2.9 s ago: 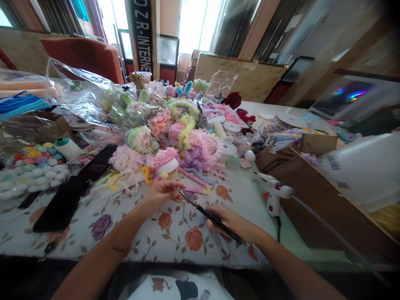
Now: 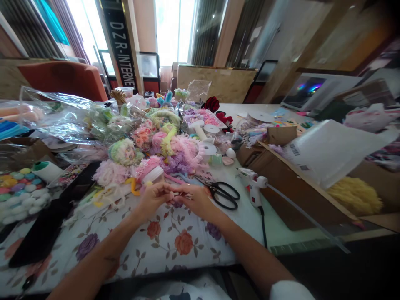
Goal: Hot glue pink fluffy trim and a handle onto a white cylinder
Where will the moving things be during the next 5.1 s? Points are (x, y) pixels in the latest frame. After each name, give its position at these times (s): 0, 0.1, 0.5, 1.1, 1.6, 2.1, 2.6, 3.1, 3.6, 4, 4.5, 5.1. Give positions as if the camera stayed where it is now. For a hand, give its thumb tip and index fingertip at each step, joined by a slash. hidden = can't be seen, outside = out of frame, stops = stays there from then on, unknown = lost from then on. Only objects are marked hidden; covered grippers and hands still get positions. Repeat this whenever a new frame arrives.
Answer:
left hand: (174, 194)/(173, 190) (171, 192)/(169, 190) (169, 197)/(170, 198) (168, 194)/(167, 195) (166, 190)/(168, 194) (170, 198)/(169, 200) (170, 201)/(168, 204) (169, 198)/(167, 196) (167, 196)/(167, 200) (167, 196)/(166, 200) (158, 188)/(157, 191) (164, 191)/(168, 195)
right hand: (175, 195)/(172, 192) (168, 194)/(165, 194) (170, 197)/(167, 201) (170, 196)/(168, 197) (171, 193)/(171, 198) (170, 196)/(171, 200) (173, 197)/(170, 203) (169, 196)/(168, 198) (168, 197)/(169, 200) (170, 199)/(171, 201) (176, 189)/(177, 193) (170, 196)/(171, 201)

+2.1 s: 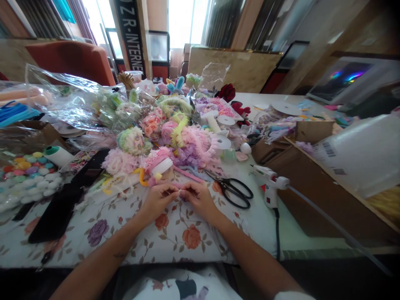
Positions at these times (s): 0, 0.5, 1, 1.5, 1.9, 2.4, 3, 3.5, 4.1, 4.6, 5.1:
small pale pipe cleaner piece: (180, 192) (179, 194) (177, 192) (177, 191) (178, 192) (186, 191) (179, 191) (178, 193) (195, 176) (188, 181) (187, 181)
left hand: (180, 192)/(178, 194) (180, 196)/(177, 198) (179, 192)/(177, 190) (176, 190)/(177, 194) (176, 190)/(176, 194) (167, 181)/(166, 184) (174, 185)/(177, 189) (177, 191)/(175, 196) (148, 168)/(148, 170) (163, 173)/(143, 154) (169, 174)/(148, 151)
right hand: (180, 190)/(181, 194) (183, 192)/(179, 197) (179, 191)/(178, 192) (178, 192)/(178, 194) (180, 194)/(181, 195) (187, 185)/(187, 188) (180, 191)/(180, 195) (177, 194)/(179, 198) (194, 175)/(195, 179) (188, 182)/(189, 182) (188, 181)/(191, 184)

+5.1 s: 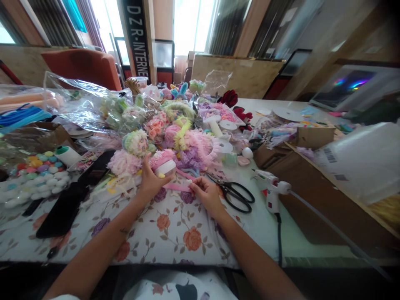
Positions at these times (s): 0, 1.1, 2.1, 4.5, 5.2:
white cylinder basket with pink fluffy trim and handle: (164, 164) (179, 171) (167, 170) stops
small pale pipe cleaner piece: (189, 183) hidden (173, 186) hidden (179, 182)
left hand: (171, 176)/(151, 153) (166, 181)/(164, 165) (168, 179)/(157, 161) (168, 176)/(163, 166) (167, 175)/(160, 165)
right hand: (190, 183)/(192, 186) (193, 185)/(191, 176) (176, 185)/(177, 187) (175, 184)/(177, 188) (179, 181)/(182, 184)

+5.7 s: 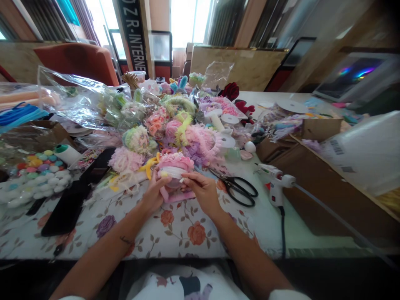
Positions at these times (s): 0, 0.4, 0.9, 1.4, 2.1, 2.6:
right hand: (184, 180)/(182, 175) (182, 180)/(180, 183) (182, 183)/(178, 184) (182, 184)/(177, 185) (182, 182)/(178, 183) (179, 182)/(188, 177)

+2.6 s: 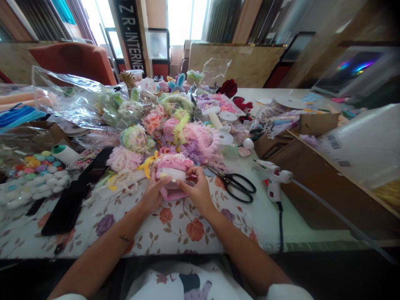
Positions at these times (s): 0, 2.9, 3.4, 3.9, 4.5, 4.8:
white cylinder basket with pink fluffy trim and handle: (173, 168) hidden (163, 164) stops
white hot glue gun: (274, 178) (274, 178) (274, 178) (238, 185) (191, 195) (191, 193)
right hand: (176, 180)/(186, 174) (193, 172)/(191, 173) (245, 180)/(243, 179) unknown

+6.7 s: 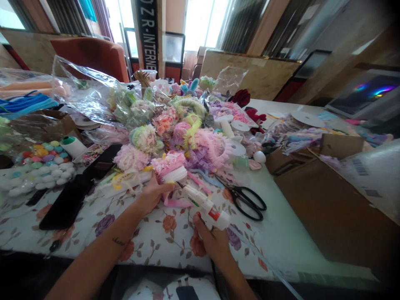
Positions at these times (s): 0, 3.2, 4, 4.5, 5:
white cylinder basket with pink fluffy trim and handle: (172, 168) (176, 175) stops
white hot glue gun: (206, 206) (288, 202) stops
right hand: (194, 213)/(195, 233) (192, 191)/(186, 193) (191, 192)/(181, 192) stops

